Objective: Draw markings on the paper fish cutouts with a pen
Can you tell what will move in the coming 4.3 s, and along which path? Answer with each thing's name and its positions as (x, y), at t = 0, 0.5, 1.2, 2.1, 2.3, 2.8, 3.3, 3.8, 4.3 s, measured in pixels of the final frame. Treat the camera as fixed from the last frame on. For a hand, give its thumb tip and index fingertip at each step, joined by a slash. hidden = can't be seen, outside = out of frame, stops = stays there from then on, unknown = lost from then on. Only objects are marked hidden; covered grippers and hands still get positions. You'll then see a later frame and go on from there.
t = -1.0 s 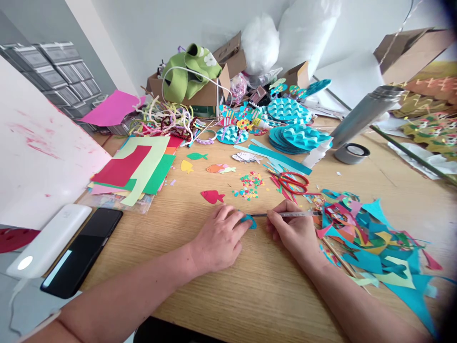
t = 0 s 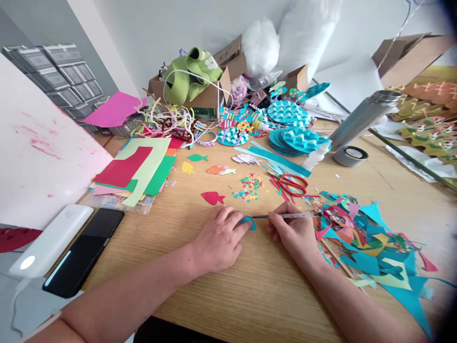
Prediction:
pen: (286, 216) (286, 216) (290, 216) (270, 225) (275, 221) (267, 220) (279, 223) (281, 222) (283, 222)
blue paper fish: (248, 222) (248, 222) (248, 222) (249, 222) (243, 212) (245, 224) (244, 226) (246, 222) (242, 222)
left hand: (239, 238)/(253, 225) (239, 238)/(253, 225) (239, 238)/(253, 225) (235, 234)/(251, 224) (233, 233)/(251, 229) (238, 236)/(250, 240) (236, 232)/(246, 231) (239, 238)/(249, 227) (238, 219)/(239, 207)
right hand: (265, 211)/(274, 218) (264, 212)/(274, 219) (269, 210)/(277, 219) (258, 218)/(250, 216) (261, 215)/(251, 208) (258, 218)/(246, 207) (266, 217)/(257, 216) stops

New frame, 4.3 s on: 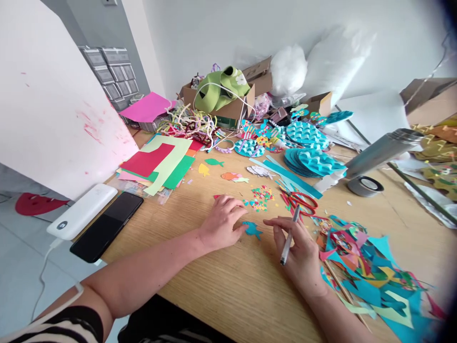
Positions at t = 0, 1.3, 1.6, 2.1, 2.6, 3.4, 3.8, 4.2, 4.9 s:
pen: (291, 234) (277, 237) (276, 237) (277, 238) (276, 239) (284, 235) (300, 231) (273, 241) (285, 237)
blue paper fish: (251, 229) (247, 226) (248, 226) (248, 226) (249, 226) (247, 226) (247, 226) (241, 216) (243, 216)
red paper fish: (217, 197) (223, 201) (224, 202) (224, 202) (227, 202) (252, 225) (270, 217) (249, 240) (246, 231)
left hand: (247, 225)/(250, 214) (218, 201)/(219, 192) (219, 204)/(220, 196) (219, 204)/(219, 199) (221, 203)/(223, 200) (247, 227)/(254, 213) (232, 226)/(248, 232) (227, 218)/(241, 221) (241, 234)/(243, 238)
right hand: (275, 227)/(269, 225) (263, 232)/(256, 225) (263, 233)/(256, 226) (264, 234)/(257, 227) (263, 234)/(255, 227) (264, 229)/(267, 220) (280, 220)/(282, 218) (261, 240)/(256, 236) (269, 233)/(263, 227)

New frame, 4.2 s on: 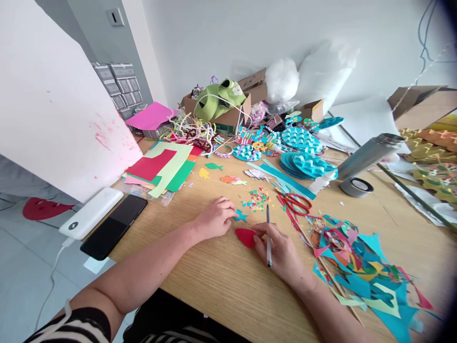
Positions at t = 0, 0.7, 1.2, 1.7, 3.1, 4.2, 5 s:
pen: (268, 237) (278, 233) stops
blue paper fish: (239, 216) (242, 216) (240, 215) (228, 203) (225, 196) (226, 187) (226, 187)
red paper fish: (246, 237) (244, 230) (241, 227) (233, 217) (225, 201) (226, 193) (226, 193)
yellow paper fish: (204, 173) (204, 173) (204, 173) (204, 173) (204, 173) (204, 174) (206, 188)
left hand: (226, 218)/(239, 220) (239, 232)/(241, 236) (235, 227)/(236, 229) (228, 214)/(230, 215) (222, 200)/(228, 194) (209, 189)/(212, 183) (209, 201)/(208, 202)
right hand: (258, 237)/(253, 233) (265, 230)/(259, 224) stops

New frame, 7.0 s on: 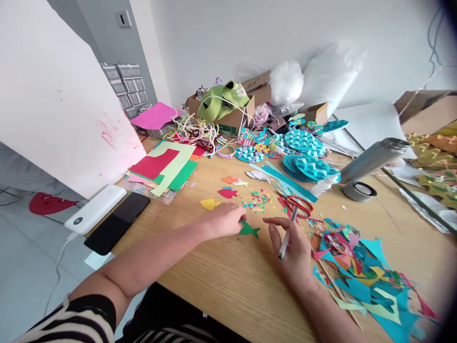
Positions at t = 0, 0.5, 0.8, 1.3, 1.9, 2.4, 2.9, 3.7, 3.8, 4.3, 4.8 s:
pen: (288, 232) (270, 239) (279, 237) (280, 237) (275, 238) (269, 239) (289, 232) (274, 224) stops
left hand: (240, 226)/(242, 224) (236, 229)/(237, 233) (241, 197)/(240, 202) (251, 202)/(251, 197) outside (240, 252)/(238, 240) (258, 261)/(251, 241) (256, 266)/(250, 241) (256, 267)/(250, 242) (255, 264)/(246, 249) (256, 263)/(245, 251)
right hand: (271, 226)/(268, 223) (261, 233)/(254, 233) (267, 230)/(258, 228) (268, 230)/(259, 228) (262, 232)/(256, 231) (258, 232)/(253, 235) (282, 222)/(265, 221) (254, 217)/(259, 225) stops

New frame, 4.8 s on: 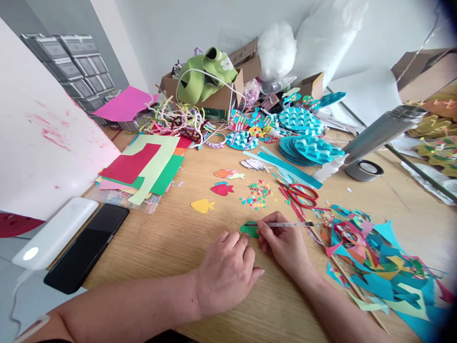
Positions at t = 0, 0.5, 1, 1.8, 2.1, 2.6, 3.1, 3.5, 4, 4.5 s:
left hand: (263, 272)/(249, 258) (262, 268)/(249, 257) (252, 250)/(243, 253) (249, 250)/(243, 252) stops

